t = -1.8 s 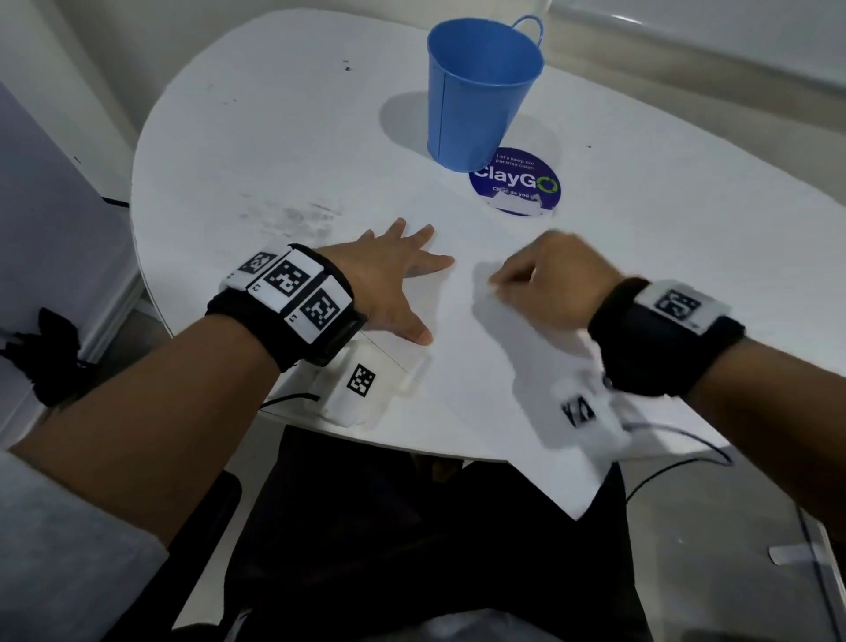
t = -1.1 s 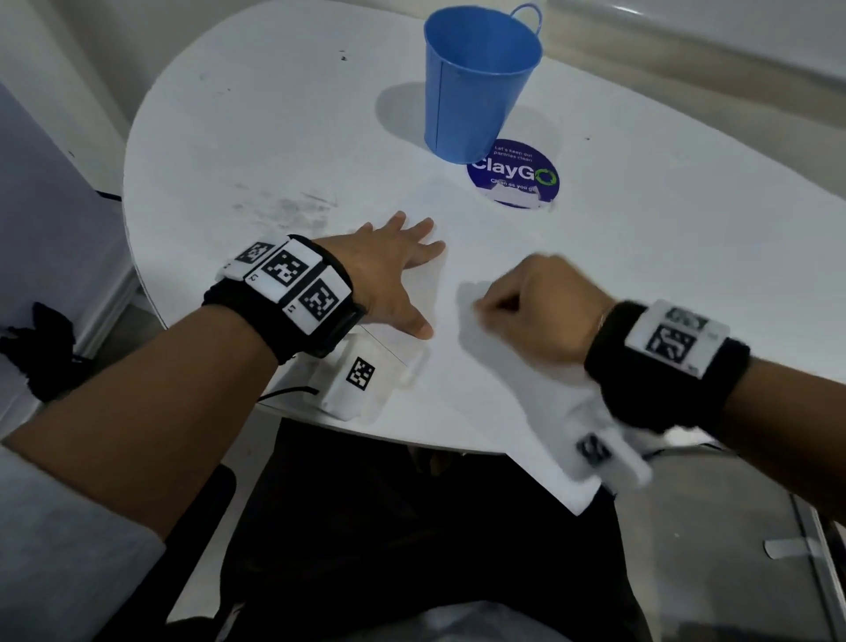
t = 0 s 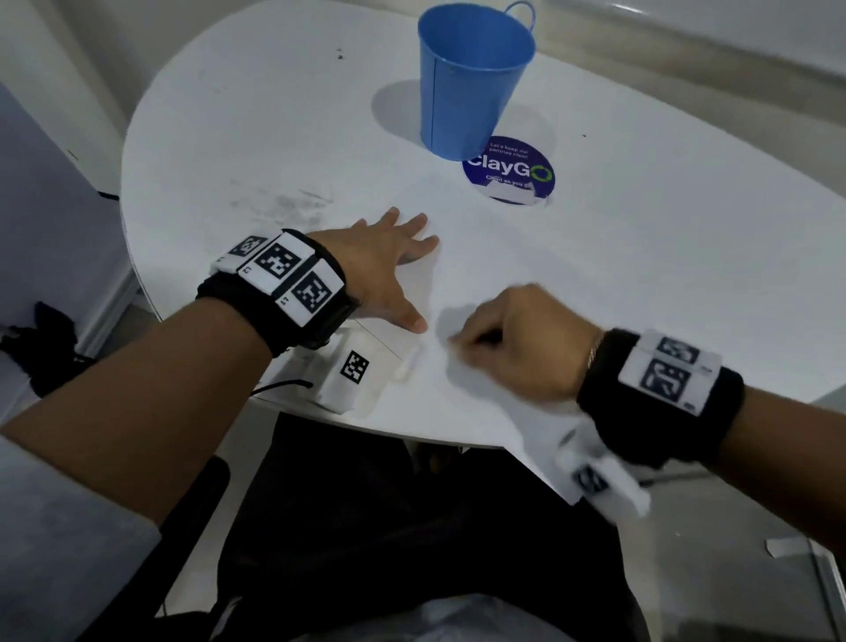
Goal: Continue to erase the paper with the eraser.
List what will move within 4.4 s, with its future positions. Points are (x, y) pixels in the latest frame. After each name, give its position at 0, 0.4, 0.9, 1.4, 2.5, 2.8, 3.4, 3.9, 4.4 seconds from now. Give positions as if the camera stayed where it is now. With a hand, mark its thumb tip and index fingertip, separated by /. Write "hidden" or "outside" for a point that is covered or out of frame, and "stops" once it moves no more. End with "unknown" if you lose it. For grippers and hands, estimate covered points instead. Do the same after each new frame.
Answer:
small white eraser: (453, 345) (473, 320) (438, 338) (477, 270) (454, 312) (459, 324) (454, 371) (529, 272) (476, 318)
left hand: (425, 324)/(436, 229) (425, 325)/(443, 235) (421, 328)/(445, 242) (419, 290)/(446, 242) (421, 298)/(445, 243) (420, 304)/(440, 242) (436, 325)/(460, 271) stops
right hand: (470, 346)/(458, 352) (489, 318)/(476, 319) (455, 335)/(444, 341) (490, 268)/(478, 278) (471, 310)/(459, 314) (473, 323)/(463, 327) (474, 375)/(461, 379) (541, 273)/(531, 281) (494, 314)/(481, 321)

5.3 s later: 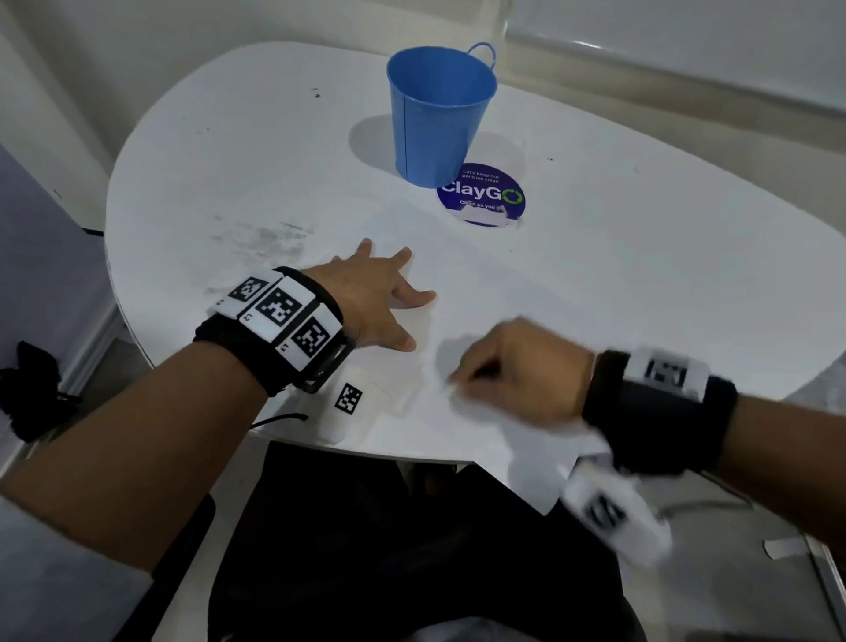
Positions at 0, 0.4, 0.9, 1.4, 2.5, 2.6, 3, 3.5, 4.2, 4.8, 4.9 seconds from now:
small white eraser: (451, 387) (496, 301) (522, 296) (505, 341) (468, 295) (469, 293) (463, 289) (396, 343) (374, 377) (379, 356) (371, 372)
white sheet of paper: (478, 348) (465, 327) (458, 323) (489, 346) (506, 334) stops
left hand: (416, 340)/(437, 289) (425, 347)/(435, 277) (416, 338)/(448, 292) (425, 305)/(414, 293) (410, 318)/(420, 290) (405, 328)/(421, 290) (385, 350)/(422, 287) (361, 369)/(419, 288) (354, 372)/(419, 287) stops
right hand: (468, 384)/(455, 388) (499, 307)/(493, 315) (527, 295)/(523, 301) (514, 341)/(504, 337) (482, 295)/(467, 300) (487, 289)/(472, 293) (471, 292)/(459, 299) (408, 341)/(393, 345) (389, 365)/(381, 376) (387, 354)/(375, 366) (390, 361)/(378, 374)

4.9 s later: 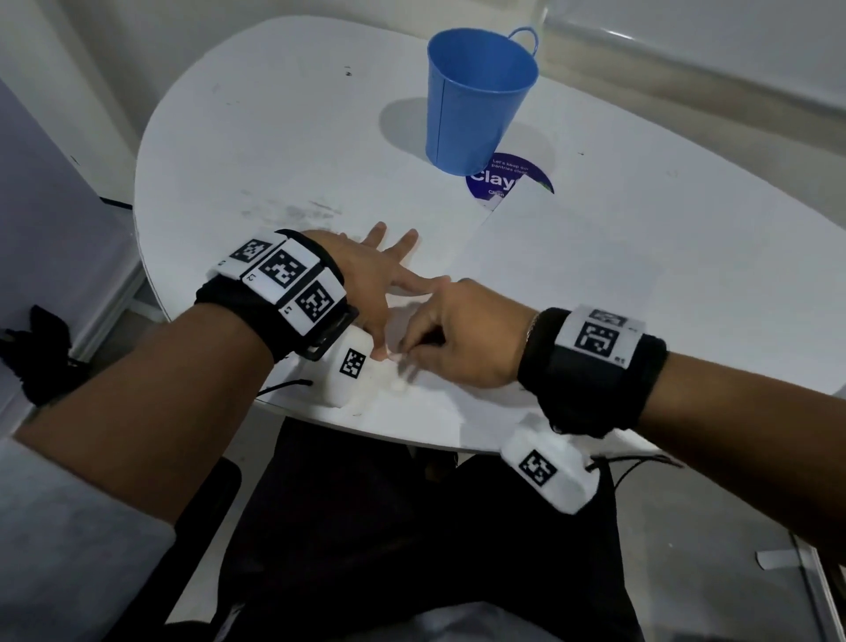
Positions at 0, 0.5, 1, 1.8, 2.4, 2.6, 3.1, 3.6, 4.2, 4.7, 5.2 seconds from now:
small white eraser: (397, 356) (395, 370) (473, 300) (462, 326) (494, 306) (474, 353) (449, 395) (461, 367) (479, 356) (479, 370) (477, 384)
white sheet of paper: (529, 327) (529, 327) (529, 327) (521, 318) (516, 309) (513, 304) (513, 304) (513, 304) (513, 304) (513, 304) (505, 303)
left hand: (377, 361)/(442, 280) (376, 359)/(443, 274) (382, 356)/(442, 275) (406, 355)/(442, 265) (420, 348)/(463, 278) (420, 350)/(461, 278) (422, 349)/(459, 277) (420, 347)/(459, 276) (419, 346)/(459, 275) (419, 349)/(461, 277) (411, 344)/(455, 273)
right hand: (416, 346)/(403, 359) (412, 375)/(398, 384) (488, 303)/(481, 315) (474, 327)/(465, 334) (501, 309)/(491, 320) (493, 347)/(482, 356) (465, 386)/(459, 395) (473, 360)/(464, 369) (488, 354)/(482, 362) (491, 366)/(482, 372) (493, 380)/(484, 386)

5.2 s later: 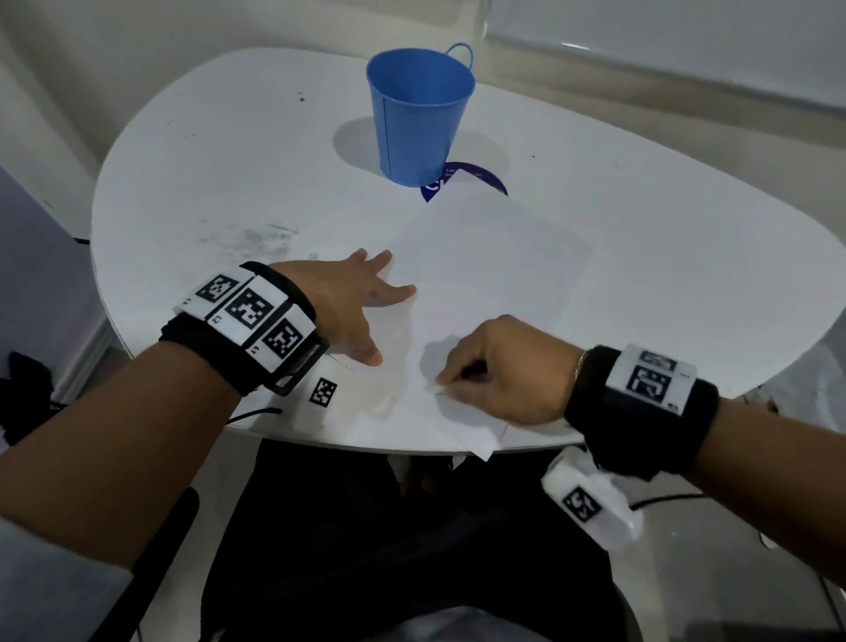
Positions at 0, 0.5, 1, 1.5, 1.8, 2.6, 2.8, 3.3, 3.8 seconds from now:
small white eraser: (438, 387) (473, 369) (481, 327) (469, 407) (474, 418) (450, 451) (459, 413) (454, 414) (439, 353)
left hand: (372, 354)/(412, 281) (366, 350)/(409, 278) (352, 346)/(397, 275) (342, 344)/(392, 277) (343, 345)/(390, 277) (345, 347)/(389, 279) stops
right hand: (452, 381)/(444, 388) (484, 369)/(486, 383) (489, 330)/(486, 338) (481, 403)/(475, 411) (484, 416)/(478, 422) (460, 442)/(456, 452) (468, 412)/(466, 421) (463, 413)/(457, 422) (448, 355)/(444, 366)

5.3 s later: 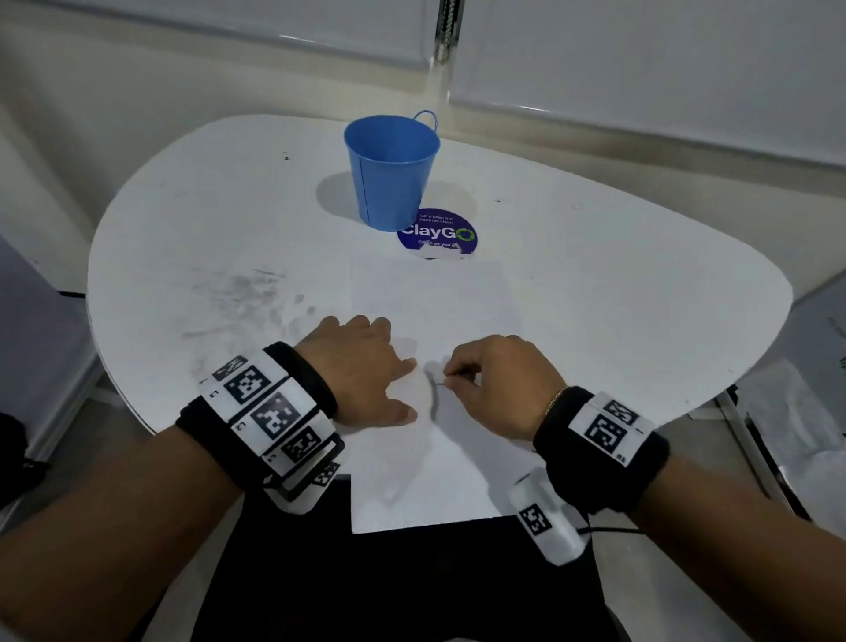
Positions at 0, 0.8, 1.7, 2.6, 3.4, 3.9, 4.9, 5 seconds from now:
small white eraser: (440, 377) (396, 314) (411, 317) (385, 304) (456, 294) (443, 309) (459, 314) (442, 341)
white sheet of paper: (443, 381) (456, 397) (456, 389) stops
left hand: (420, 404)/(414, 365) (425, 426)/(434, 377) (420, 422)/(438, 369) (402, 411)/(438, 369) (407, 413)/(437, 369) stops
right hand: (450, 376)/(445, 384) (407, 311)/(402, 319) (417, 315)/(410, 322) (395, 297)/(392, 307) (460, 295)/(456, 306) (450, 305)/(448, 315) (466, 312)/(463, 325) (453, 342)/(452, 353)

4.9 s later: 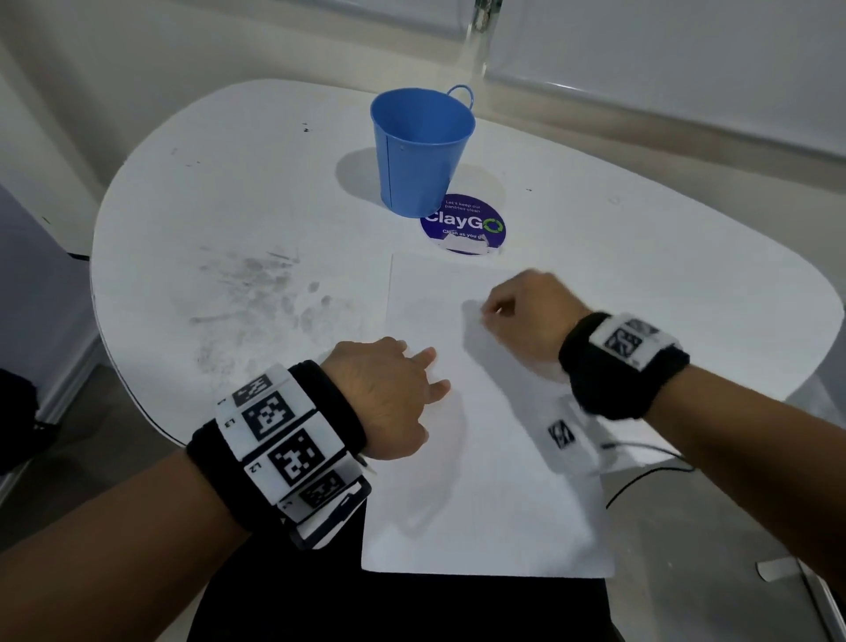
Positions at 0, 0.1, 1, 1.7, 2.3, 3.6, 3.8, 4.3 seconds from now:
small white eraser: (484, 315) (464, 344) (478, 370) (558, 328) (571, 337) (451, 308) (478, 274) (564, 269)
left hand: (430, 419)/(456, 376) (429, 419)/(458, 369) (451, 412)/(441, 377) (445, 407)/(470, 358) (445, 409)/(468, 359) (444, 414)/(463, 372) (441, 413)/(462, 368) (441, 396)/(440, 353)
right hand: (492, 314)/(487, 327) (476, 346)/(474, 357) (488, 372)/(487, 387) (557, 327)/(554, 337) (573, 335)/(569, 349) (461, 307)/(456, 318) (482, 273)/(478, 285) (566, 272)/(564, 276)

